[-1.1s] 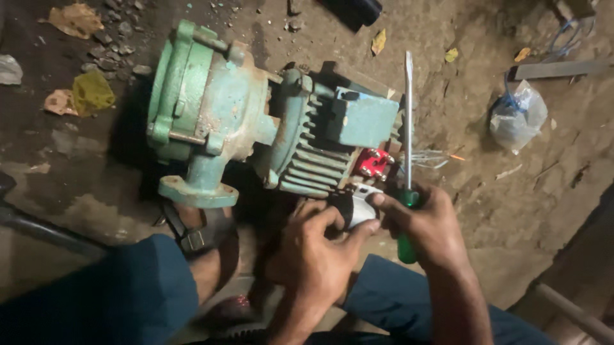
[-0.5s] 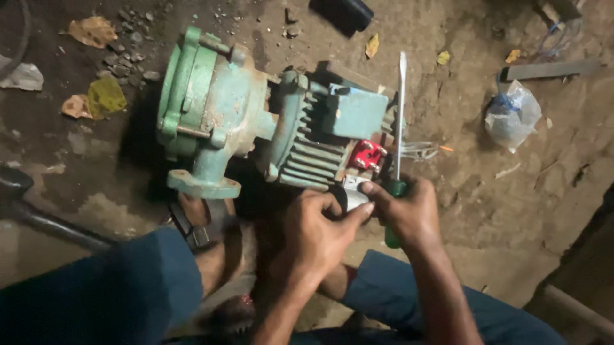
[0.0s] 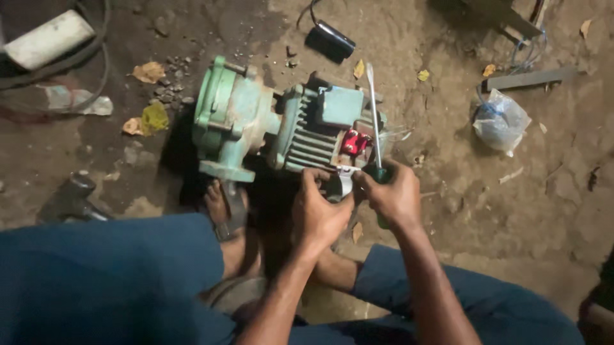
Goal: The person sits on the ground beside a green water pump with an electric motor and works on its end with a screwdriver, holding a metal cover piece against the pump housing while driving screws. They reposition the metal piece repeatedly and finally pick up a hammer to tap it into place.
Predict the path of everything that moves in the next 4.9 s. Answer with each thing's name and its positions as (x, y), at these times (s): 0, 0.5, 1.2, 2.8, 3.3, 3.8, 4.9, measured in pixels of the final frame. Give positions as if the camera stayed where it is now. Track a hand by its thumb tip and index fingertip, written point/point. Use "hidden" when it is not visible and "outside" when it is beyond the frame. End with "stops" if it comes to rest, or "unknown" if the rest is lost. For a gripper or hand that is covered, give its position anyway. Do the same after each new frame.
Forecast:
green-handled screwdriver: (377, 149) (432, 174) (379, 285) hidden hidden hidden hidden
silver metal cover piece: (341, 183) (356, 210) (264, 197) hidden hidden (351, 70) (316, 203)
dark steel hammer: (94, 211) (94, 211) (94, 211) (94, 211) hidden hidden (390, 222)
left hand: (354, 188)/(330, 178) (364, 221)/(350, 193) (285, 185)/(272, 164) (146, 245)/(139, 254) unknown
right hand: (359, 172)/(367, 172) (426, 210)/(427, 204) (362, 286)/(363, 292) (398, 124)/(410, 111) (304, 63)/(314, 60) (323, 91)/(315, 81) (396, 206)/(406, 205)

